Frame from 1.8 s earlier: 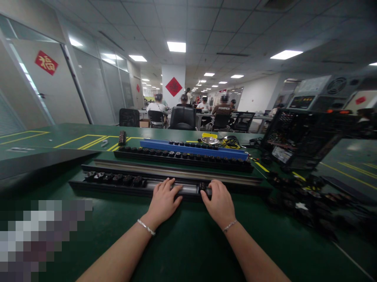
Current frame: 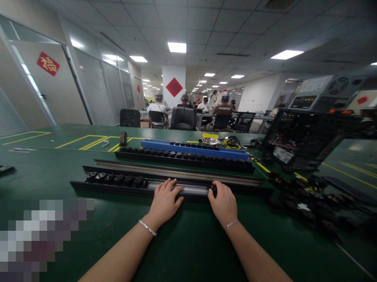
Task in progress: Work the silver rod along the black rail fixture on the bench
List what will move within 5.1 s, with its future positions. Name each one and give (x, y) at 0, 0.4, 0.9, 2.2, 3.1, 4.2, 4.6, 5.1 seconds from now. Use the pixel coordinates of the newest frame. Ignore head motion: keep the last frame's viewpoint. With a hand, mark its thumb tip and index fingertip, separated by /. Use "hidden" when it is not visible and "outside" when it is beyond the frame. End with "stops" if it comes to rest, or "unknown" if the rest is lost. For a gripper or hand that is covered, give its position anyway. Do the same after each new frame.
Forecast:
black socket module: (214, 189) (216, 189) (218, 189) (234, 189) (266, 195) hidden hidden hidden
left hand: (181, 197)/(183, 187) (181, 197)/(183, 187) (181, 197)/(183, 187) (181, 197)/(179, 193) (181, 196)/(180, 192) (151, 183)/(148, 173) stops
right hand: (213, 190)/(212, 184) (216, 190)/(216, 185) (218, 190)/(218, 185) (235, 191)/(235, 186) (267, 199)/(267, 192) (206, 200)/(202, 191) (207, 200)/(202, 191) (207, 200)/(206, 198)

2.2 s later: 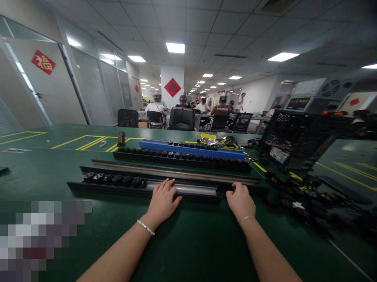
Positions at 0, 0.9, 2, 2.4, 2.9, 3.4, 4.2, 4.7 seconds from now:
black socket module: (232, 188) (262, 194) hidden hidden hidden hidden hidden hidden
black socket module: (137, 182) (137, 182) hidden hidden hidden hidden (152, 182) (156, 182)
left hand: (179, 197)/(177, 193) (179, 196)/(178, 192) (149, 183)/(146, 174) (146, 184)/(148, 173) (146, 183)/(149, 174) (152, 183)/(155, 175) (155, 183)/(151, 174) (159, 183)/(156, 176)
right hand: (233, 190)/(233, 186) (263, 198)/(263, 191) (204, 200)/(200, 191) (204, 200)/(200, 191) (205, 199)/(204, 197) stops

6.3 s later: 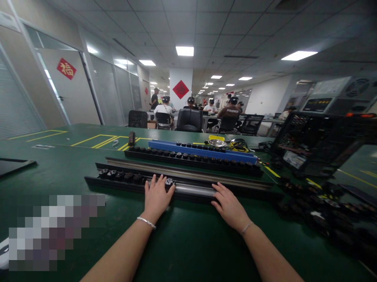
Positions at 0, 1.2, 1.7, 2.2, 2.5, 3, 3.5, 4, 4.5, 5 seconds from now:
black socket module: (169, 183) (176, 184) (179, 184) (181, 184) (181, 184) (182, 184) (183, 185) (185, 185) stops
left hand: (173, 186)/(167, 178) (179, 188)/(174, 179) (180, 189)/(177, 180) (182, 190)/(178, 181) (183, 191)/(180, 181) unknown

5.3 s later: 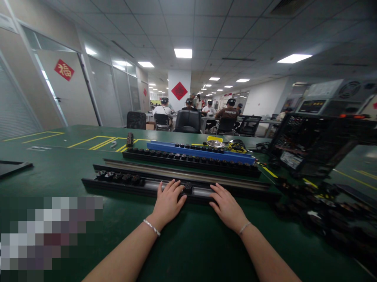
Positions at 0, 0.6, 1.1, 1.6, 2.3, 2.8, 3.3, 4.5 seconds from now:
black socket module: (188, 187) (193, 188) (196, 187) (199, 188) (204, 189) (210, 189) (216, 190) (223, 190)
left hand: (185, 195)/(185, 188) (188, 199)/(189, 188) (191, 202)/(191, 189) (191, 203)/(193, 190) stops

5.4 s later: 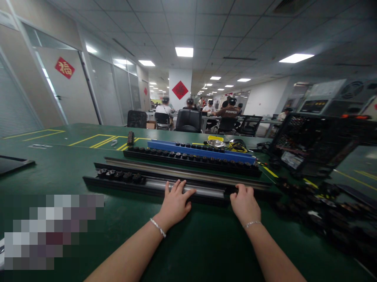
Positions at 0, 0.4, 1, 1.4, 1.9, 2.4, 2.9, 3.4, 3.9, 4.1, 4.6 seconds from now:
black socket module: (234, 190) (251, 194) (265, 198) hidden hidden hidden hidden hidden hidden hidden hidden
black socket module: (137, 178) (137, 178) (137, 178) (137, 178) (140, 177) (142, 177) (144, 177) (146, 177) (150, 177) (150, 178) (155, 179)
left hand: (190, 202)/(195, 190) (189, 203)/(195, 190) (186, 197)/(190, 189) (168, 182)/(168, 174) (152, 180)/(148, 172) (150, 180)/(145, 172) (148, 181)/(144, 173) (149, 180)/(144, 172) (152, 180)/(148, 172) (152, 180)/(148, 172) (157, 181)/(154, 172)
right hand: (236, 192)/(236, 187) (250, 196)/(252, 194) (262, 199)/(268, 197) (269, 200)/(267, 196) (212, 201)/(209, 191) (212, 201)/(208, 196) stops

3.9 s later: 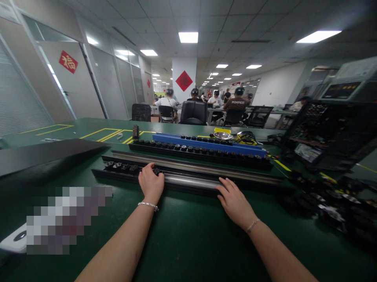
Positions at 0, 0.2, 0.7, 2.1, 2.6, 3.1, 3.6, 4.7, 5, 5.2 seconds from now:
black socket module: (156, 170) (157, 170) (162, 172) (168, 174) (172, 174) (176, 175) (180, 176) (185, 177) stops
left hand: (158, 173)/(154, 164) (158, 173)/(154, 164) (163, 174)/(160, 165) (171, 175)/(166, 170) (175, 175)/(171, 171) (180, 177)/(175, 172) (183, 179)/(178, 173) (188, 182)/(182, 173) stops

